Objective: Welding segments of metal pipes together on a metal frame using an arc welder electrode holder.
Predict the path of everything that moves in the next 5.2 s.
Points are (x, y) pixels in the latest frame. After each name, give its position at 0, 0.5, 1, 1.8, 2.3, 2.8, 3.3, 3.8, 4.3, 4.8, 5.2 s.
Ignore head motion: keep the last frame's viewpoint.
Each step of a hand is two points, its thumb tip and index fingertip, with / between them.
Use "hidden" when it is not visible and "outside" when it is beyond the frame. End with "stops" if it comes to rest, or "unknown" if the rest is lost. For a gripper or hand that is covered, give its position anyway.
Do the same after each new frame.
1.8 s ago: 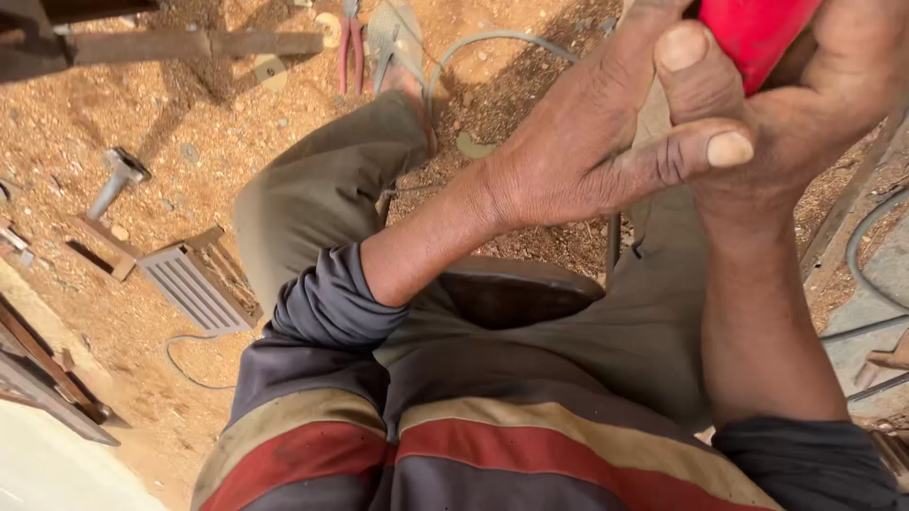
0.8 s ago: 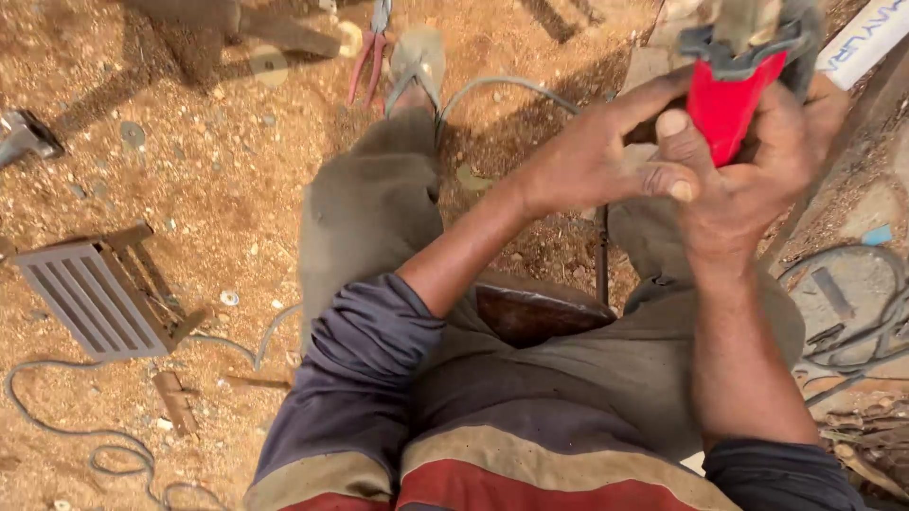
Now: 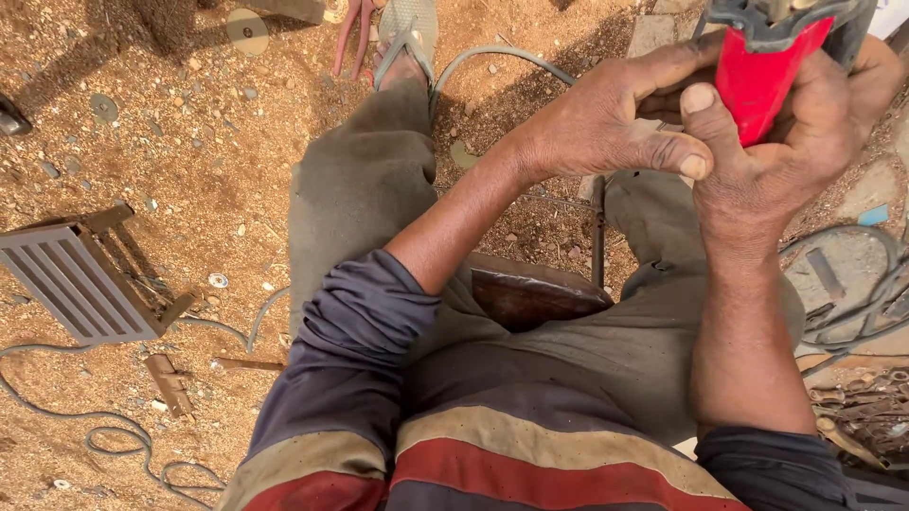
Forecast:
red welding electrode holder with rod: (770, 48) (750, 55) (751, 51) (753, 59) (753, 61) (762, 64) (757, 65) (763, 57) (769, 66) (759, 58) (758, 63)
left hand: (689, 180)/(722, 49) (683, 198)/(721, 85) (683, 194)/(719, 86) (684, 199)/(715, 93) stops
right hand: (689, 105)/(763, 52) (675, 128)/(744, 99) (674, 129)/(740, 101) (684, 136)/(743, 106) (685, 136)/(744, 110) (687, 135)/(754, 105) (689, 141)/(753, 112) (695, 137)/(760, 108) (690, 140)/(759, 111) (688, 141)/(751, 110) (688, 140)/(751, 110)

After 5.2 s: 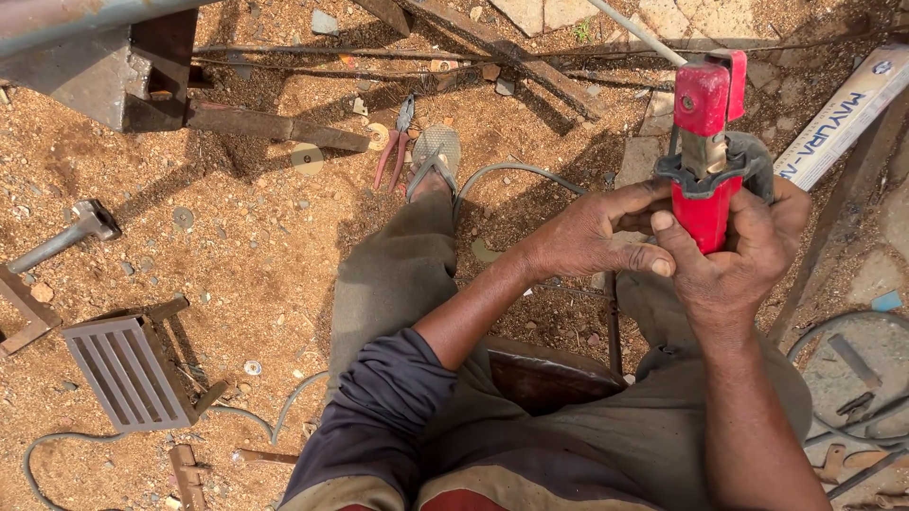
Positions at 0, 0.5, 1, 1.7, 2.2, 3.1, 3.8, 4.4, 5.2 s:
red welding electrode holder with rod: (703, 159) (702, 157) (702, 156) (704, 165) (697, 159) (730, 152) (687, 154) (679, 148) (681, 136)
left hand: (659, 271)/(682, 185) (662, 271)/(682, 184) (660, 269)/(680, 183) (655, 272)/(676, 192) (654, 270)/(677, 187) (662, 266)/(676, 174) (662, 236)/(657, 138) (652, 236)/(652, 138) (660, 246)/(669, 170)
right hand: (659, 221)/(708, 194) (658, 221)/(709, 192) (659, 217)/(706, 192) (654, 224)/(706, 198) (655, 220)/(702, 195) (687, 200)/(699, 188) (635, 185)/(677, 145) (632, 176)/(676, 143) (640, 192)/(684, 168)

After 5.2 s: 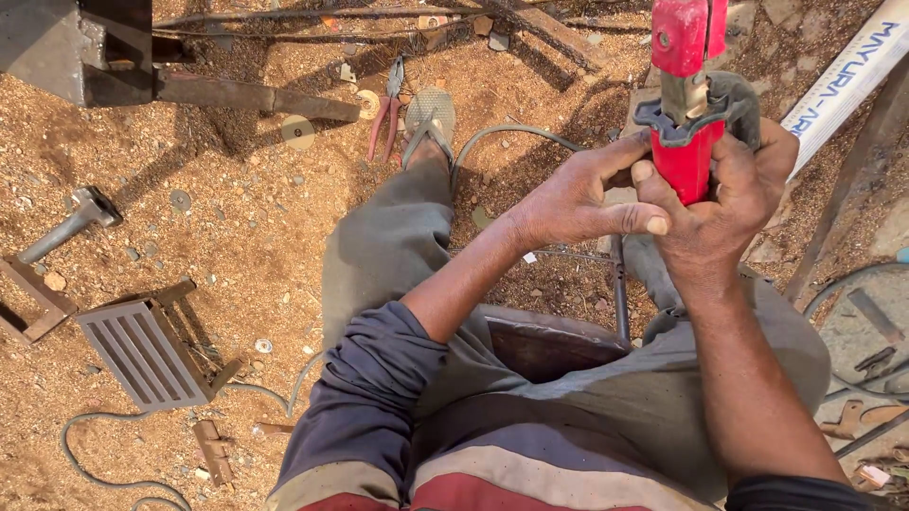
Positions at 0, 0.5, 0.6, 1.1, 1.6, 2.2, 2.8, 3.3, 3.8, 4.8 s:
red welding electrode holder with rod: (685, 108) (680, 105) (678, 106) (687, 109) (689, 120) (688, 115) (685, 118) (686, 121) (675, 111) (705, 120)
left hand: (661, 230)/(672, 145) (654, 228)/(667, 151) (652, 231)/(668, 151) (657, 232)/(669, 139) (658, 219)/(654, 108) (657, 216)/(651, 103) (649, 218)/(653, 110) (648, 228)/(657, 120) (648, 233)/(661, 139) (662, 227)/(661, 110)
right hand: (640, 171)/(688, 143) (632, 166)/(682, 140) (633, 164)/(682, 137) (634, 167)/(690, 130) (633, 151)/(683, 110) (635, 149)/(686, 113) (632, 156)/(683, 111) (635, 164)/(688, 129) (630, 179)/(682, 142) (642, 152)/(696, 120)

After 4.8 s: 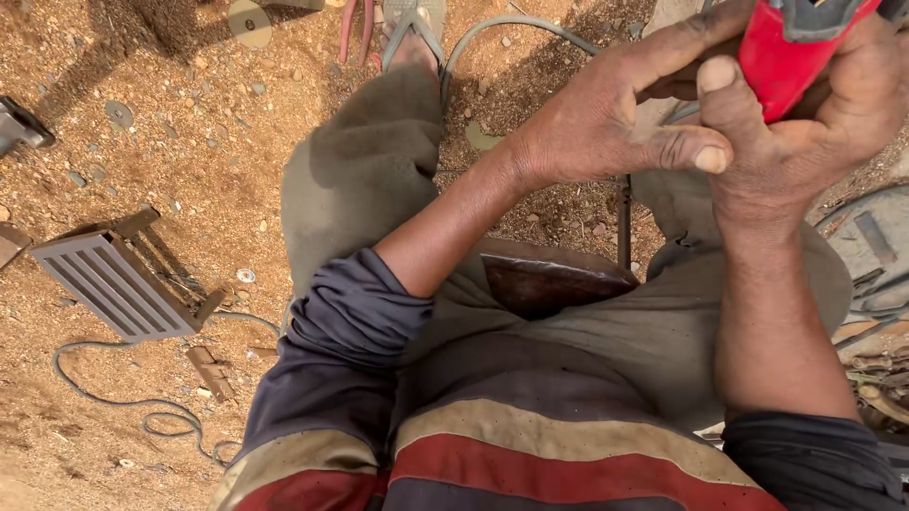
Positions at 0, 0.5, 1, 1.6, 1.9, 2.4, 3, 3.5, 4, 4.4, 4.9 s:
red welding electrode holder with rod: (795, 43) (795, 24) (787, 23) (783, 40) (779, 38) (832, 21) outside outside (750, 18) (739, 14) (733, 7)
left hand: (708, 175)/(734, 22) (710, 173)/(736, 14) (704, 174)/(730, 21) (704, 189)/(736, 40) (700, 205)/(735, 73) (703, 197)/(739, 47) (670, 155)/outside (655, 157)/outside (671, 176)/(684, 28) (666, 174)/(684, 12) (665, 165)/(674, 5)
right hand: (706, 77)/(777, 41) (716, 74)/(776, 31) (708, 88)/(765, 40) (698, 116)/(769, 76) (701, 120)/(766, 89) (708, 115)/(770, 85) (662, 44)/outside (642, 76)/(713, 1) (666, 96)/(722, 45) (665, 76)/(717, 26) (648, 79)/(715, 13)

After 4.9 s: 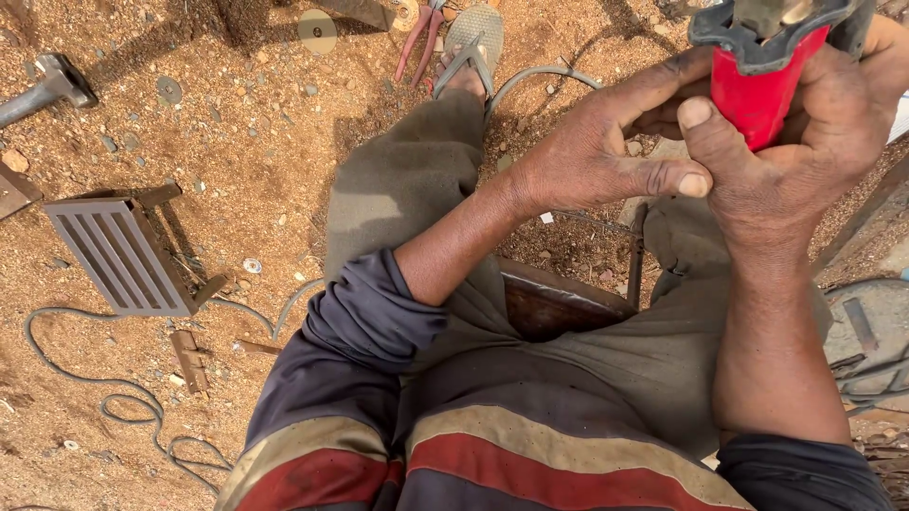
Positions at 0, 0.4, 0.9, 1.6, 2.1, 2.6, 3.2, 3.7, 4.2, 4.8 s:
red welding electrode holder with rod: (761, 62) (745, 49) (737, 46) (762, 55) (746, 63) (728, 44) (744, 52) (737, 51) (729, 37) (724, 50)
left hand: (693, 194)/(706, 59) (686, 200)/(700, 68) (681, 202)/(697, 86) (693, 187)/(705, 52) (681, 194)/(695, 66) (676, 194)/(690, 79) (681, 182)/(694, 54) (678, 181)/(692, 61) (672, 183)/(689, 68) (669, 193)/(687, 86)
right hand: (685, 115)/(745, 67) (672, 126)/(739, 76) (666, 128)/(738, 75) (694, 113)/(751, 57) (674, 117)/(730, 76) (668, 136)/(734, 78) (685, 117)/(733, 75) (673, 113)/(727, 67) (664, 126)/(732, 68) (656, 126)/(726, 83)

